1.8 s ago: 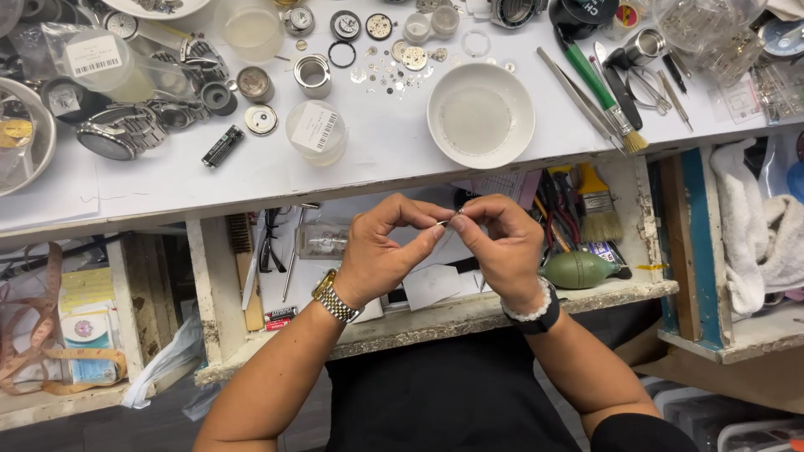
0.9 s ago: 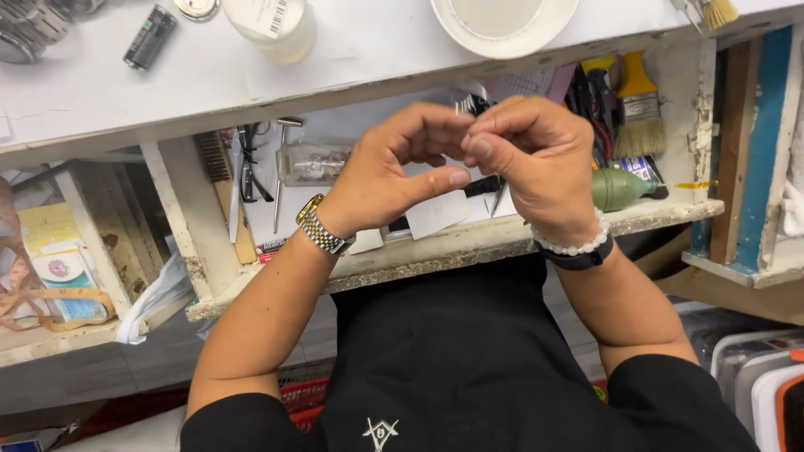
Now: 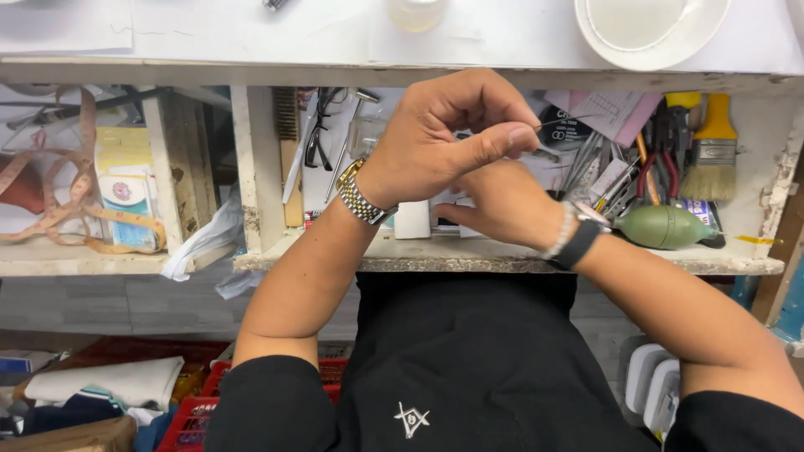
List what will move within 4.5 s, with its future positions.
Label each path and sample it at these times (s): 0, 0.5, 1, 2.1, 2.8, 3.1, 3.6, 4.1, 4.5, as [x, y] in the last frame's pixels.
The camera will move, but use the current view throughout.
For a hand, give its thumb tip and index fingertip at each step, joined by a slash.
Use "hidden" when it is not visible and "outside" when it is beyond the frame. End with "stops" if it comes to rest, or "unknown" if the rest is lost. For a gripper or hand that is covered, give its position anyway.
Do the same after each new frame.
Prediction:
thin metal watch mainspring: [565, 121] [550, 144] [519, 85] [484, 90] [493, 85] [496, 83] [501, 80] [452, 83] [408, 87]
small white tissue piece: hidden hidden hidden hidden [433, 153] [427, 154] [436, 166] [376, 140] [376, 151]
folded white tissue strip: [412, 220] [412, 220] [411, 207] [395, 197] [451, 132] [454, 130] [473, 117] [506, 118] [359, 213]
left hand: [524, 137]/[528, 129] [518, 138]/[499, 129] [491, 104]/[481, 95] [440, 122]/[431, 117] [448, 158]/[425, 118] [438, 155]/[424, 148] [434, 157]/[424, 158] [348, 130]/[340, 132] [368, 165]/[344, 162]
right hand: [443, 209]/[443, 181] [417, 199]/[422, 201] [422, 219]/[422, 203] [408, 200]/[406, 187] [475, 138]/[444, 120] [476, 125]/[456, 128] [478, 119]/[461, 106] [519, 124]/[506, 107] [438, 218]/[452, 121]

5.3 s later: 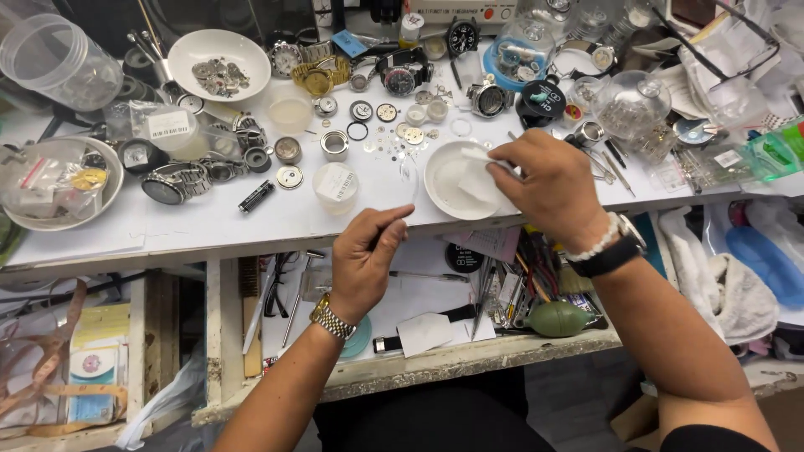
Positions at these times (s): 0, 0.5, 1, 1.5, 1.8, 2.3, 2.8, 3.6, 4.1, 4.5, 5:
thin metal watch mainspring: [413, 188] [401, 210] [466, 235] [471, 233] [464, 261] [476, 258] [497, 261] [527, 222] [554, 211] [564, 212] [561, 214]
small white tissue piece: [479, 178] [486, 186] [455, 276] [454, 270] [446, 274] [461, 271] [491, 270] [552, 235] [595, 215] [625, 207] [640, 206]
left hand: [399, 223]/[409, 207] [394, 242]/[423, 235] [444, 263]/[452, 278] [438, 262]/[443, 280] [450, 272]/[447, 271] [455, 286]/[457, 278] [454, 285]/[461, 284] [448, 286]/[458, 288] [443, 284]/[453, 285] [438, 282]/[448, 282] [438, 282]/[446, 283]
right hand: [493, 161]/[495, 154] [487, 163]/[486, 154] [456, 252]/[443, 252] [466, 259]/[446, 247] [452, 267]/[445, 251] [477, 260]/[457, 261] [506, 259]/[488, 262] [570, 225]/[548, 227] [612, 206]/[590, 203] [646, 196]/[619, 197] [664, 196]/[636, 193]

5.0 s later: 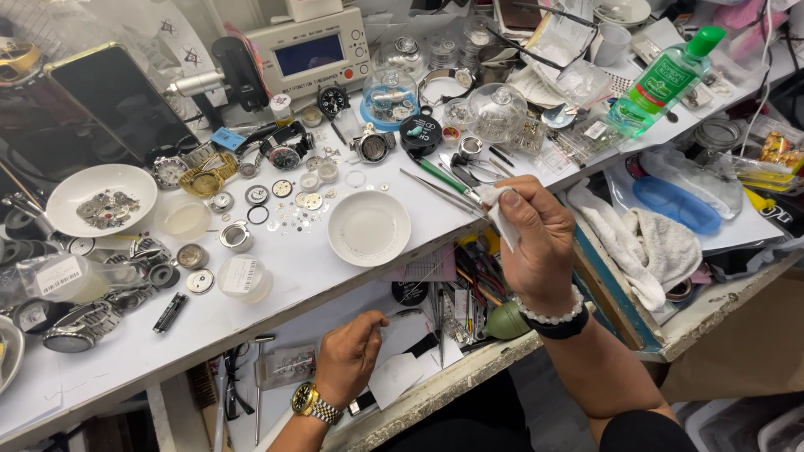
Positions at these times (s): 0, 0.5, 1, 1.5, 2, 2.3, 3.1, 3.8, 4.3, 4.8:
thin metal watch mainspring: [452, 232] [420, 308] [411, 316] [402, 295] [384, 366] [396, 337] [386, 318] [398, 322] [386, 317] [410, 319]
small white tissue piece: [498, 211] [464, 223] [443, 282] [428, 290] [433, 306] [412, 320] [387, 310] [404, 312] [395, 318] [408, 304]
left hand: [377, 326]/[385, 324] [382, 327]/[392, 326] [379, 326]/[392, 326] [378, 320]/[394, 321] [385, 322]/[402, 322] [392, 324]/[404, 327] [382, 329]/[383, 317] [394, 321]/[392, 317] [388, 322]/[382, 326] [398, 330]/[395, 335]
right hand: [511, 197]/[490, 201] [475, 215]/[460, 206] [461, 268]/[427, 270] [428, 299]/[420, 273] [437, 312]/[435, 301] [401, 329]/[401, 308] [397, 312]/[388, 312] [410, 315]/[406, 302] [401, 334]/[395, 311] [426, 305]/[410, 304]

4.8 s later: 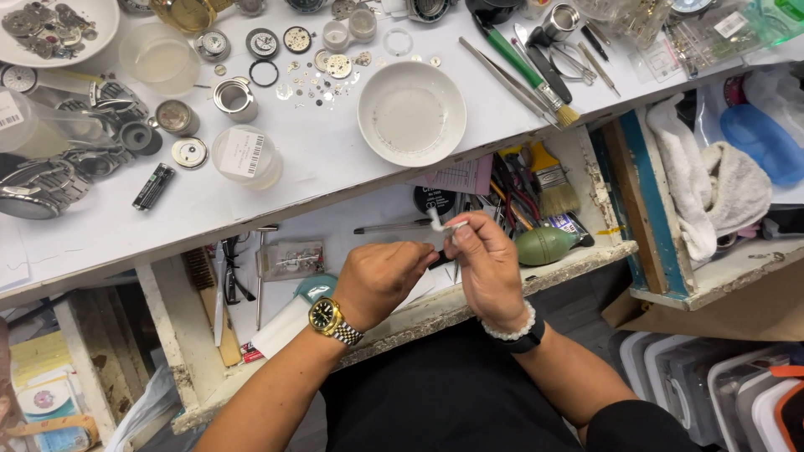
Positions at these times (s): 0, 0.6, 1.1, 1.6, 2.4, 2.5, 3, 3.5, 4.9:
thin metal watch mainspring: [443, 241] [462, 216] [466, 209] [419, 234] [416, 230] [415, 230] [426, 232] [420, 235] [431, 232]
small white tissue piece: [442, 223] [485, 195] [501, 179] [431, 211] [421, 224] [422, 225] [437, 218] [429, 225] [448, 209]
left hand: [431, 254]/[425, 257] [427, 254]/[418, 260] [424, 252]/[416, 259] [428, 259]/[431, 247] [409, 232]/[417, 241] [406, 229]/[415, 238] [410, 234]/[421, 228] [411, 235]/[419, 231] [415, 239]/[424, 239]
right hand: [463, 228]/[444, 223] [508, 197]/[490, 198] [525, 183]/[507, 179] [445, 217]/[437, 204] [429, 228]/[416, 208] [435, 225]/[419, 209] [455, 218]/[428, 204] [449, 222]/[424, 207] [458, 204]/[448, 207]

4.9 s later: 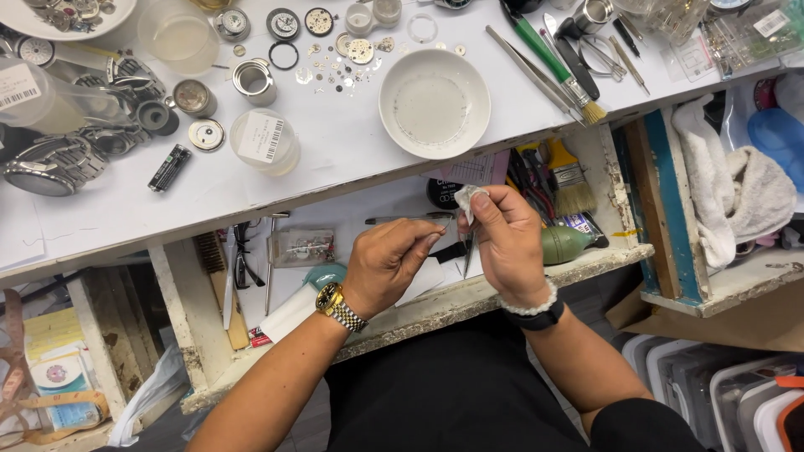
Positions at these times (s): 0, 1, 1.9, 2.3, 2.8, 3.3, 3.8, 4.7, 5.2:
thin metal watch mainspring: [450, 223] [442, 218] [434, 224] [430, 228] [438, 219] [434, 229] [437, 236] [406, 233] [419, 233]
small white tissue piece: [467, 201] [452, 208] [446, 220] [443, 227] [484, 193] [446, 225] [479, 201] [460, 208] [452, 212]
left hand: [434, 230]/[443, 230] [432, 224]/[441, 217] [428, 228]/[435, 222] [420, 224]/[432, 214] [422, 222]/[428, 220] [428, 226]/[429, 225] [423, 225]/[427, 224] [411, 211]/[416, 210] [418, 216]/[425, 214]
right hand: [479, 196]/[468, 199] [453, 217]/[454, 197] [446, 223]/[445, 202] [439, 226]/[439, 215] [483, 193]/[483, 182] [439, 228]/[438, 214] [492, 185]/[484, 188] [455, 206]/[450, 198] [459, 207]/[451, 191]

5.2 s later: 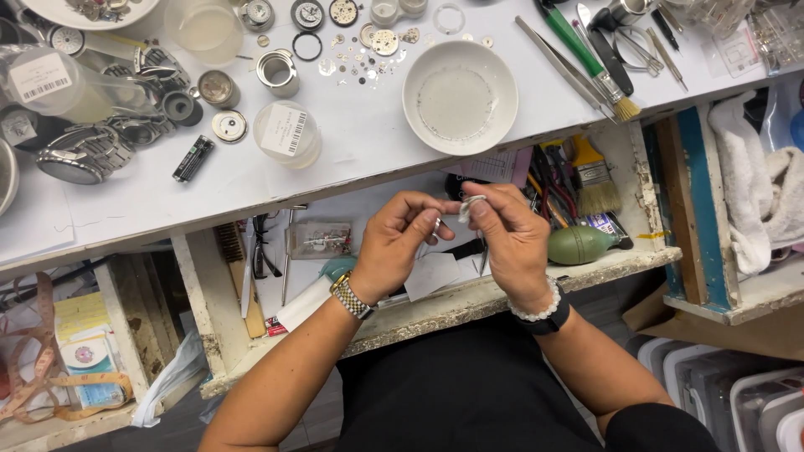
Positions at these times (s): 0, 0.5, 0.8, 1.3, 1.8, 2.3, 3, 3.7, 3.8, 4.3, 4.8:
thin metal watch mainspring: [436, 226] [453, 253] [460, 256] [453, 256] [437, 219] [434, 220] [440, 235] [424, 230] [425, 229] [425, 248] [432, 228]
small white tissue piece: [470, 206] [488, 190] [470, 199] [491, 188] [480, 187] [483, 183] [480, 189] [457, 226] [453, 224] [471, 216] [461, 211]
left hand: [435, 209]/[442, 207] [458, 230]/[462, 234] [461, 237]/[461, 239] [454, 230]/[456, 233] [434, 217]/[439, 219] [434, 218]/[437, 222] [438, 237]/[442, 241] [419, 225]/[420, 232] [420, 226]/[422, 232] [412, 224]/[415, 229] [427, 234]/[430, 240]
right hand: [477, 201]/[469, 184] [499, 178]/[489, 172] [471, 198]/[467, 184] [501, 175]/[486, 167] [495, 175]/[483, 169] [501, 166]/[492, 160] [503, 168]/[495, 156] [458, 227]/[460, 213] [452, 225]/[457, 212] [480, 211]/[479, 205] [468, 208]/[468, 200]

